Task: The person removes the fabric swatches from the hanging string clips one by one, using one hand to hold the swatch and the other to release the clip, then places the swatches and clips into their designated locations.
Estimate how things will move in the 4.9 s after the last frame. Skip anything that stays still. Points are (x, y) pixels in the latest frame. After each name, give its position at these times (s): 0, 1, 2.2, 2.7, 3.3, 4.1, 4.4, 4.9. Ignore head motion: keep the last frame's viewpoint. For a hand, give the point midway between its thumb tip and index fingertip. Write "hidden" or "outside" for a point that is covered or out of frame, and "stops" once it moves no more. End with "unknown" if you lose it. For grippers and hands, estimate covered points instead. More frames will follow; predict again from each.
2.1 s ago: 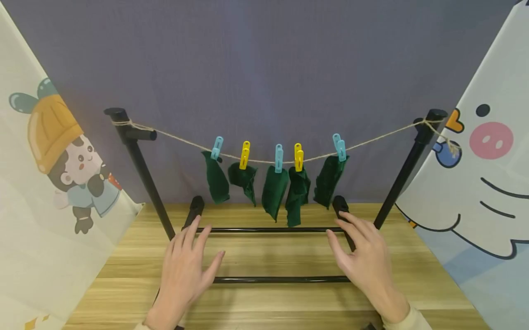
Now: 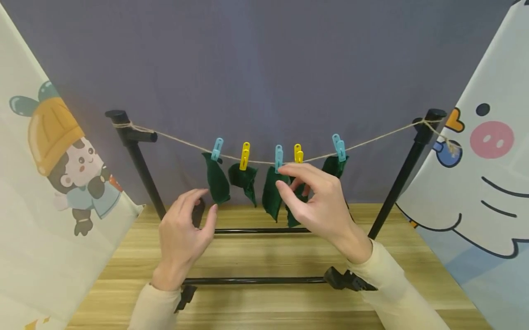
left hand: (212, 200) (205, 187) (212, 174) (212, 168) stops
right hand: (281, 179) (257, 166) (231, 145) (221, 143) (216, 148) (218, 146) (219, 145) (225, 143)

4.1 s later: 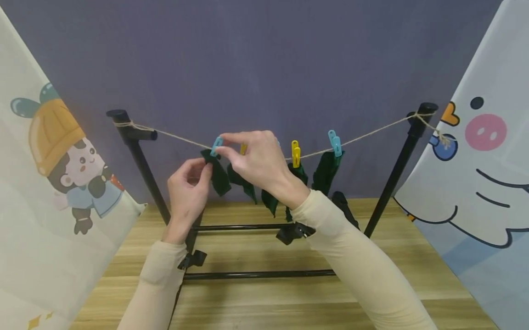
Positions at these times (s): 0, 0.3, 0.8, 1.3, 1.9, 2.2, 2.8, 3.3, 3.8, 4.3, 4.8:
dark green fabric swatch: (218, 174) (217, 175) (216, 178) (216, 181) (215, 183) (215, 185) (216, 191) (214, 194) (212, 197) (212, 199) (211, 203)
light blue clothespin: (217, 147) (217, 145) (221, 144) (222, 143) (225, 142) (227, 142) (233, 143) (235, 150) (239, 160) (245, 168) (247, 176)
left hand: (211, 164) (209, 165) (209, 166) (208, 168) (207, 171) (207, 173) (209, 179) (207, 182) (205, 185) (205, 188) (205, 192)
right hand: (218, 143) (218, 143) (223, 141) (228, 140) (229, 140) (232, 141) (238, 146) (242, 153) (246, 164) (252, 172) (254, 179)

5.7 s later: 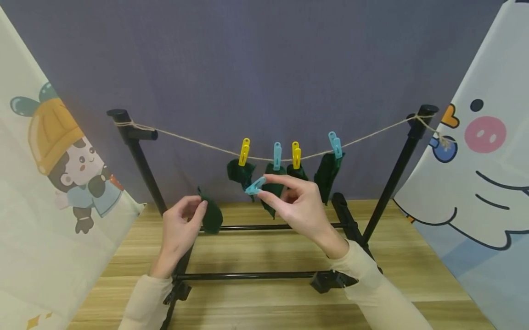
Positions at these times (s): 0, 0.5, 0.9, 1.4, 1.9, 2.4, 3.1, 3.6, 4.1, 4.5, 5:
dark green fabric swatch: (212, 214) (209, 222) (208, 231) (205, 242) (206, 245) (205, 250) (201, 262) (200, 275) (200, 286) (192, 304) (194, 305)
light blue clothespin: (255, 187) (261, 194) (267, 201) (277, 212) (287, 216) (292, 222) (307, 230) (317, 239) (323, 247) (328, 254) (325, 271)
left hand: (206, 204) (205, 212) (203, 220) (201, 231) (201, 235) (201, 241) (198, 252) (200, 264) (204, 275) (201, 292) (194, 300)
right hand: (263, 190) (270, 195) (276, 202) (286, 214) (297, 217) (302, 223) (317, 231) (324, 235) (330, 244) (333, 250) (331, 271)

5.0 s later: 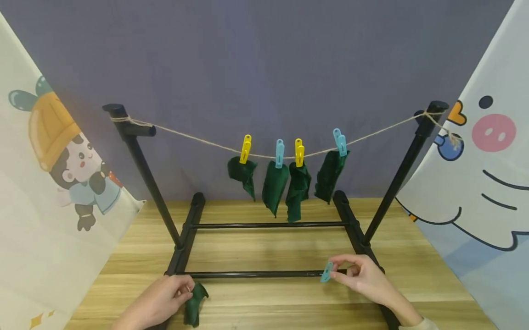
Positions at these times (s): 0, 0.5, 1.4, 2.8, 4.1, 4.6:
light blue clothespin: (327, 271) (329, 286) (329, 297) stops
left hand: (194, 299) (197, 299) (200, 281) (220, 249) (237, 228) (240, 221)
right hand: (333, 271) (337, 288) (340, 291) (314, 244) (296, 228) (296, 220)

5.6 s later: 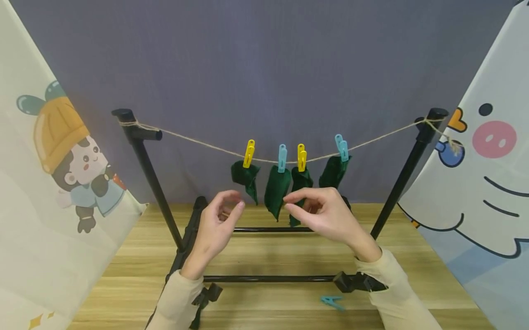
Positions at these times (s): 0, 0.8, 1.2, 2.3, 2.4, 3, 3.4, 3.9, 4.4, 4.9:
left hand: (243, 200) (237, 183) (235, 176) (245, 168) (245, 169) (245, 168) (245, 166) (245, 168) (241, 168) (239, 171)
right hand: (288, 207) (282, 183) (274, 177) (255, 142) (253, 142) (250, 140) (250, 141) (250, 149) (252, 153) (251, 154)

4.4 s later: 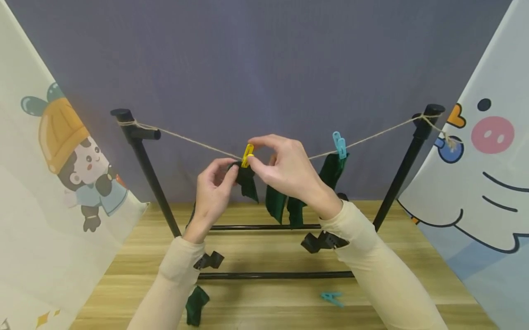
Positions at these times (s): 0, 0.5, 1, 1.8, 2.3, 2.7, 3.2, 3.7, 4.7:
dark green fabric swatch: (246, 180) (246, 180) (247, 178) (244, 182) (242, 185) (240, 187) (239, 191) (237, 193) (235, 198)
yellow clothespin: (247, 155) (247, 157) (250, 157) (251, 154) (253, 148) (255, 147) (258, 146) (261, 145) (266, 156)
left hand: (239, 166) (237, 169) (237, 170) (236, 171) (235, 173) (233, 175) (232, 180) (230, 182) (228, 189)
right hand: (249, 151) (249, 152) (251, 153) (254, 149) (257, 144) (259, 143) (264, 144) (269, 144) (274, 157)

